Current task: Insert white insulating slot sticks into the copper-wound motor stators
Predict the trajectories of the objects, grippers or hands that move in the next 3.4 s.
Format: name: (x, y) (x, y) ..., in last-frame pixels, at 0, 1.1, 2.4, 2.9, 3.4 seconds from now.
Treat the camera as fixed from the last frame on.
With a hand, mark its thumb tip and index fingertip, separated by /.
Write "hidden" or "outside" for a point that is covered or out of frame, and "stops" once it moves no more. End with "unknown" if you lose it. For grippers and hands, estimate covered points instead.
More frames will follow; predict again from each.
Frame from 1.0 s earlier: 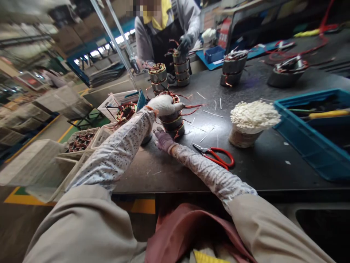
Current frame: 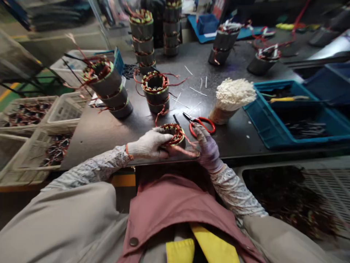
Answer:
copper-wound motor stator: (172, 137) (173, 138) (178, 134) (180, 130) (180, 132)
thin white plastic stick: hidden hidden hidden (186, 156) (184, 146)
left hand: (169, 153)/(176, 142) (168, 151)/(171, 145) (176, 148)/(182, 140) (179, 143)/(184, 132) (179, 138)/(180, 124)
right hand: (186, 146)/(189, 128) (232, 101)/(240, 93) (251, 93)/(249, 94) (196, 184)/(189, 181) (184, 151)/(183, 148)

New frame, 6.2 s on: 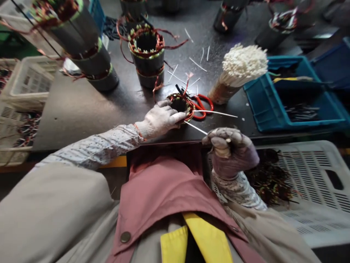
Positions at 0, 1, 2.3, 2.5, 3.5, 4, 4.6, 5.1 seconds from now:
copper-wound motor stator: (180, 108) (179, 108) (180, 108) (173, 107) (173, 114) (176, 114) (179, 111) (178, 111)
thin white plastic stick: (215, 113) (215, 115) (215, 119) (219, 125) (208, 107) (210, 94) (206, 84) (208, 81)
thin white plastic stick: hidden (180, 122) (185, 131) (187, 128) (195, 118) (205, 108) (211, 98) (210, 96)
thin white plastic stick: hidden hidden hidden hidden hidden hidden (191, 133) (180, 136)
left hand: (177, 124)/(183, 113) (178, 122)/(182, 107) (178, 120)/(186, 115) (172, 120)/(180, 121) (158, 122)/(173, 122) (169, 127)/(176, 122) (175, 126)/(182, 117) (176, 125)/(183, 112)

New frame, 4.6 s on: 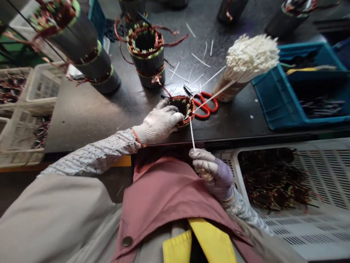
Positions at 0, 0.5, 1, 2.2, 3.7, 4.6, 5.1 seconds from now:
thin white plastic stick: (192, 134) (181, 138) (185, 140) (187, 137) (179, 130) (184, 129) (185, 130)
left hand: (176, 127)/(183, 117) (177, 126)/(184, 112) (180, 125)/(186, 112) (176, 125)/(186, 111) (181, 121)/(185, 118) (180, 123)/(185, 124) (179, 128)/(185, 124)
right hand: (199, 167)/(192, 165) (192, 164)/(187, 162) (194, 163)/(189, 160) (199, 155)/(194, 152) (182, 133)/(182, 136) (179, 125)/(181, 126) (196, 123)/(191, 137)

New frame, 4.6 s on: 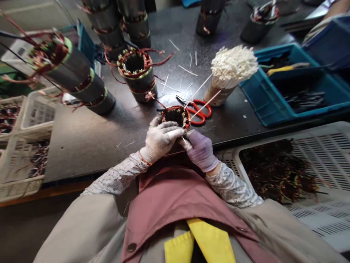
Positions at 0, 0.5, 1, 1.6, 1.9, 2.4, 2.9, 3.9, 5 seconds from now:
copper-wound motor stator: (176, 121) (174, 119) (174, 120) (165, 133) (166, 129) (166, 130) (162, 128) (111, 120) (111, 120)
copper-wound motor stator: (136, 70) (136, 70) (136, 70) (136, 70) (136, 70) (136, 70) (136, 70) (136, 70) (169, 128)
red-handled scissors: (197, 110) (197, 110) (197, 110) (197, 119) (199, 154) (203, 152) (210, 140) (192, 113) (198, 117)
thin white plastic stick: (200, 88) (197, 91) (192, 97) (187, 103) (189, 103) (189, 103) (190, 104) hidden hidden
thin white plastic stick: (206, 104) (204, 104) (200, 94) (188, 120) (193, 116) (192, 120) hidden hidden hidden
thin white plastic stick: (184, 139) (185, 140) (186, 140) (175, 159) (174, 156) hidden hidden hidden hidden
left hand: (178, 133)/(183, 134) (179, 139)/(183, 134) (169, 137)/(176, 124) (162, 148)/(164, 137) (162, 146)/(165, 137) (162, 146)/(164, 137) (165, 143)/(175, 132) (140, 90)/(145, 66) (167, 145)/(172, 134)
right hand: (178, 136)/(180, 135) (195, 134)/(192, 148) (226, 102)/(214, 102) (201, 128)/(198, 110) (199, 155)/(191, 142) (197, 147)/(191, 135) (201, 139)/(196, 127) (190, 120)/(190, 113) (176, 135)/(176, 132)

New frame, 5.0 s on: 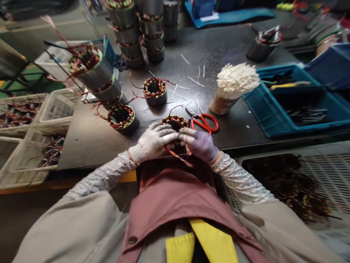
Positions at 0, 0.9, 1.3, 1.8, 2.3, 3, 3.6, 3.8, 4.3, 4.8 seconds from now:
copper-wound motor stator: (174, 131) (175, 128) (175, 127) (179, 126) (182, 124) stops
thin white plastic stick: hidden hidden hidden hidden (201, 139) (185, 132) (187, 136) (187, 139) (187, 137) (189, 134)
left hand: (172, 146)/(178, 135) (169, 141)/(173, 136) (170, 140)/(176, 137) (176, 140)/(177, 135) (178, 138)/(185, 129) (181, 138)/(184, 118) (184, 133)/(188, 134) (184, 133)/(188, 134) (184, 134)/(188, 134) (185, 138)/(190, 128)
right hand: (181, 137)/(181, 134) (227, 92)/(230, 94) (230, 90)/(234, 91) (272, 74)/(271, 69) (210, 156)/(210, 153) (190, 153)/(189, 151) (185, 140)/(184, 143) (185, 140)/(185, 144) (183, 138)/(184, 142) (200, 145)/(199, 143)

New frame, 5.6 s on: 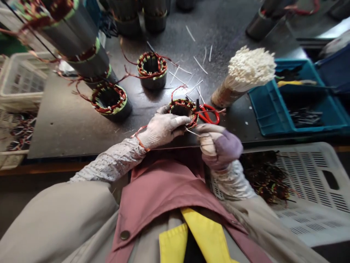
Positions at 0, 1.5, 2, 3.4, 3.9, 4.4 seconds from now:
copper-wound motor stator: (182, 115) (187, 114) (187, 113) (186, 113) (188, 110) (181, 115)
thin white plastic stick: (192, 132) (229, 111) (228, 111) (229, 114) (232, 112) (230, 126)
thin white plastic stick: hidden hidden (193, 141) (190, 133) hidden hidden
left hand: (184, 130)/(190, 122) (184, 128)/(191, 118) (186, 127)/(190, 114) (187, 126)/(191, 128) (187, 128)/(192, 128) (178, 128)/(186, 128)

